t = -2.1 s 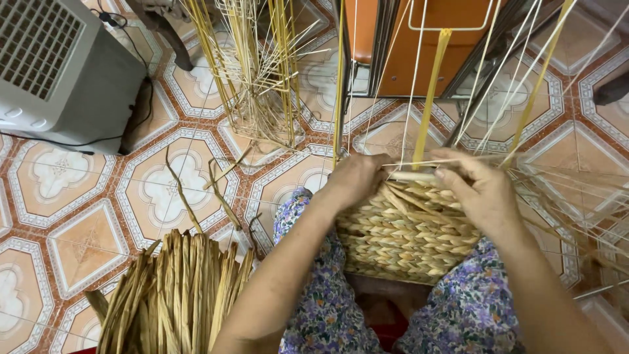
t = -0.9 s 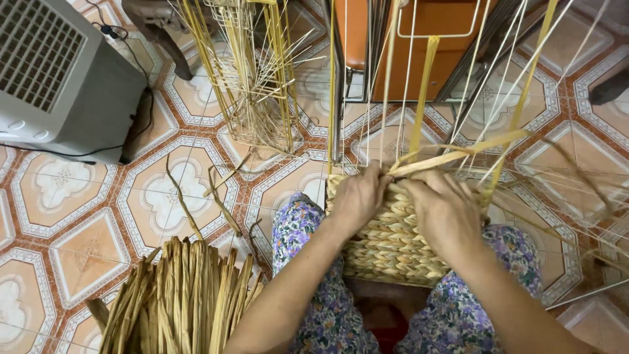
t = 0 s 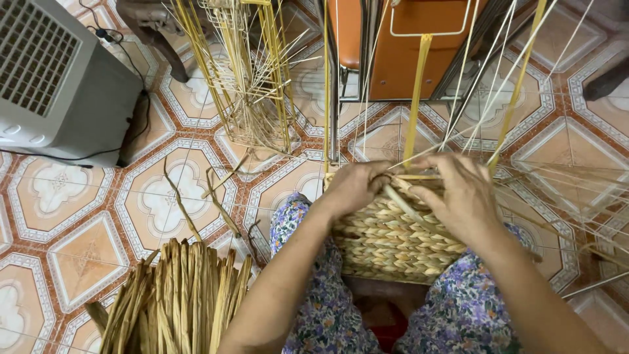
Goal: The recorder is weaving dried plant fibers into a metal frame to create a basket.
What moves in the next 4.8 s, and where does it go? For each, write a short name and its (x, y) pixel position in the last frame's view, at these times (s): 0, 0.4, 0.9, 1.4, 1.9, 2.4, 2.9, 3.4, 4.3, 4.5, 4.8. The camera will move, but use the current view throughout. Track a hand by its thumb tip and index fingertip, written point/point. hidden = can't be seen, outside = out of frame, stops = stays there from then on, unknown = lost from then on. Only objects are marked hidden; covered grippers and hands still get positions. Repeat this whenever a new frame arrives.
dried plant fiber weaving strand: (418, 178) (417, 183) (431, 191) (428, 173) (393, 179) (388, 159) (377, 154) (400, 176) (429, 165) (436, 165) (444, 161)
left hand: (394, 181)/(395, 168) (372, 164)/(377, 158) (397, 196)/(401, 172) (394, 197)/(391, 190) (385, 204)/(388, 191) (408, 197)/(391, 184) (395, 191)/(393, 179) (393, 189)/(388, 186) (399, 178)/(397, 174) (403, 178)/(409, 167) (415, 180)/(414, 177)
right hand: (413, 190)/(422, 168) (421, 190)/(427, 186) (462, 199)/(456, 191) (466, 146)/(474, 148) (398, 189)/(393, 178) (453, 172)/(448, 163) (408, 146)/(395, 141) (405, 167)/(406, 171) (428, 167)/(418, 171) (422, 164)/(418, 172) (454, 130)/(443, 126)

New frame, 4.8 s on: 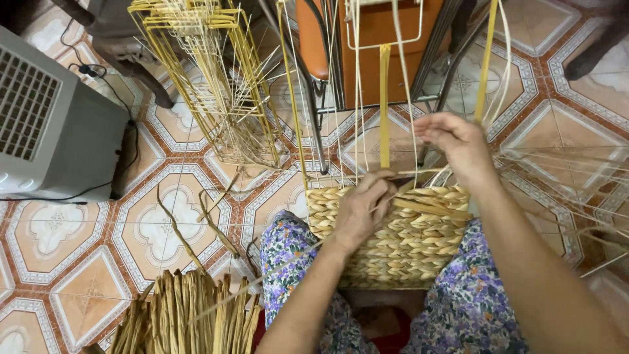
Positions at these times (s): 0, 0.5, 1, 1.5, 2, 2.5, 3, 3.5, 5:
dried plant fiber weaving strand: (418, 173) (430, 178) (357, 191) (453, 193) (449, 194) (440, 200) (468, 177) (466, 158) (471, 173)
left hand: (392, 195)/(391, 191) (415, 192)/(405, 188) (291, 184)/(316, 182) (453, 238)/(457, 214) (376, 213)/(386, 185) (389, 215)/(402, 191) (393, 188)/(387, 185) (397, 190)/(397, 193) (408, 183)/(410, 186)
right hand: (426, 139)/(415, 136) (420, 221)/(420, 203) (414, 222)/(410, 212) (440, 205)/(450, 191) (481, 195)/(469, 196) (428, 236)/(443, 216) (444, 207)/(438, 196) (454, 173)/(453, 178) (429, 175)/(427, 164)

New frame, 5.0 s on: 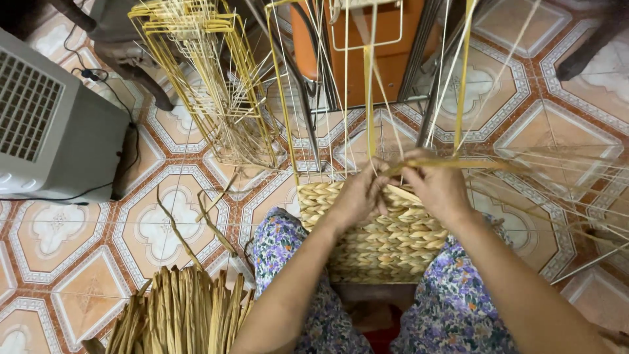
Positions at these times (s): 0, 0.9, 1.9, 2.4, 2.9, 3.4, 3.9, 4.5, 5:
dried plant fiber weaving strand: (447, 163) (427, 184) (444, 181) (448, 174) (444, 183) (439, 183) (439, 182) (445, 158) (453, 173)
left hand: (387, 174)/(390, 177) (389, 172)/(396, 173) (400, 179)/(396, 176) (401, 176)/(397, 175) (410, 183)/(418, 175) (425, 172)/(421, 174) (406, 184)/(410, 168) (417, 173)/(412, 168) (422, 169)/(418, 173)
right hand: (409, 166)/(407, 156) (448, 190)/(452, 188) (421, 175)/(419, 170) (460, 183)/(443, 181) (460, 179)/(451, 173) (457, 194)/(460, 191) (451, 206)/(456, 195) (441, 180)/(438, 164) (466, 184)/(447, 180)

